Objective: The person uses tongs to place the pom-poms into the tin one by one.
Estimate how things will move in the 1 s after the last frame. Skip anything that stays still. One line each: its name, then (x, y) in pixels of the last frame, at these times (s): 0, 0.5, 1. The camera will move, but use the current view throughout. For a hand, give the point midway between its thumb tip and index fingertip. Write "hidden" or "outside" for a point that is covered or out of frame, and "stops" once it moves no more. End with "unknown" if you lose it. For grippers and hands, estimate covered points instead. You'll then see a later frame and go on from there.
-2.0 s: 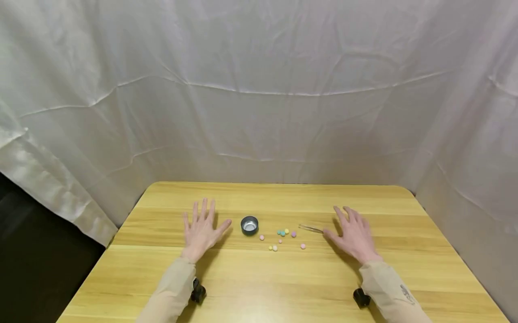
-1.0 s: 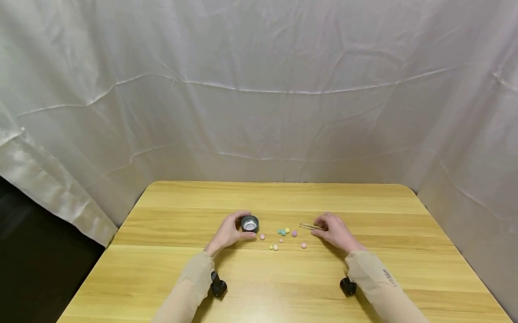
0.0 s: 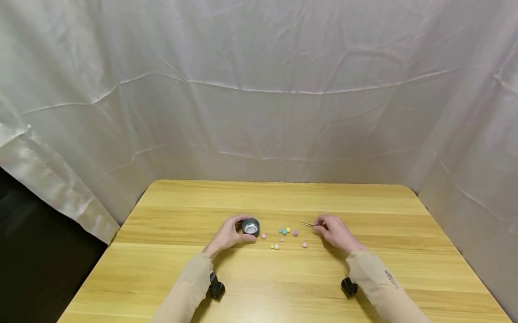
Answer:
metal tweezers: (313, 225) (304, 227) (300, 228)
right hand: (316, 228) (308, 228) (304, 229)

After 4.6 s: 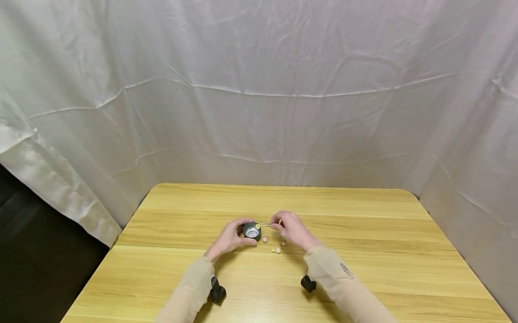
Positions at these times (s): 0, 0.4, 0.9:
metal tweezers: (270, 224) (270, 224) (280, 226)

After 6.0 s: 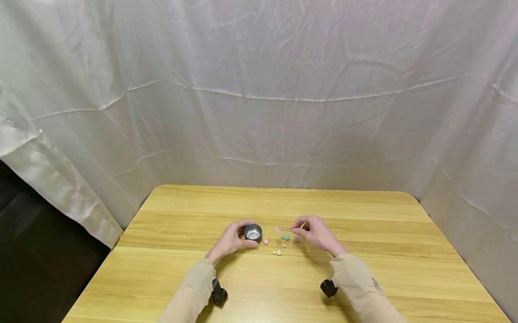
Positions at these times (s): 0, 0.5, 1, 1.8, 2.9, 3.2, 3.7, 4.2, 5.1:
metal tweezers: (290, 229) (282, 226) (274, 225) (269, 225) (282, 228) (292, 231) (308, 235) stops
pink pom-pom: (278, 230) (269, 227) (262, 227) (257, 227) hidden hidden hidden hidden hidden
right hand: (294, 231) (286, 228) (279, 227) (272, 227) (285, 231) (296, 233) (310, 238) (313, 240) (312, 241)

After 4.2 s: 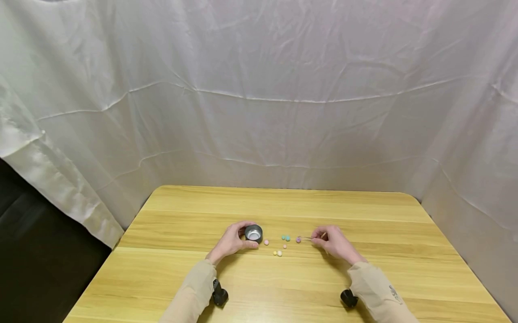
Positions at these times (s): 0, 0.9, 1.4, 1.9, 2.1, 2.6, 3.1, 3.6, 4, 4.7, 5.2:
metal tweezers: (310, 238) (310, 238) (310, 238) (309, 238) (309, 238) (306, 236) (303, 235) (296, 233) (289, 230) (278, 229) (272, 227)
purple pom-pom: (299, 240) (299, 240) (298, 240) (297, 240) (296, 240) (294, 238) (290, 236) (284, 234) (277, 232) (266, 230) (260, 230)
right hand: (314, 241) (313, 242) (313, 242) (313, 240) (312, 240) (310, 239) (306, 237) (299, 235) (293, 232) (281, 230) (275, 229)

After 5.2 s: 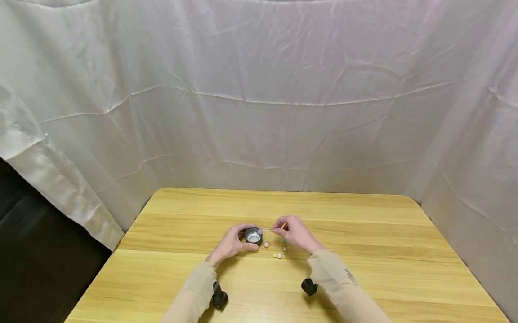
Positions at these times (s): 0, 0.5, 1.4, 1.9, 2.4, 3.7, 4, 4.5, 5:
metal tweezers: (272, 229) (267, 230) (277, 231) (292, 232) (295, 236) (293, 236) (292, 236) (289, 234) (285, 232)
small teal pom-pom: (283, 240) (283, 240) (283, 240) (283, 240) (283, 240) (282, 240) (282, 239) (279, 237) (274, 235)
right hand: (275, 231) (271, 231) (280, 233) (294, 234) (297, 237) (296, 237) (295, 236) (291, 234) (287, 233)

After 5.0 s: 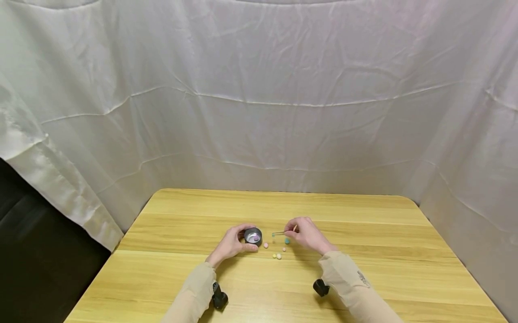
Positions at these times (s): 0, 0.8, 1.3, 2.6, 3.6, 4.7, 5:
metal tweezers: (284, 232) (275, 230) (272, 230) (270, 230) (288, 233) (298, 238) (298, 238)
small teal pom-pom: (274, 235) (264, 232) (261, 232) hidden hidden hidden hidden
right hand: (286, 234) (278, 231) (275, 231) (272, 232) (290, 234) (303, 239) (302, 239)

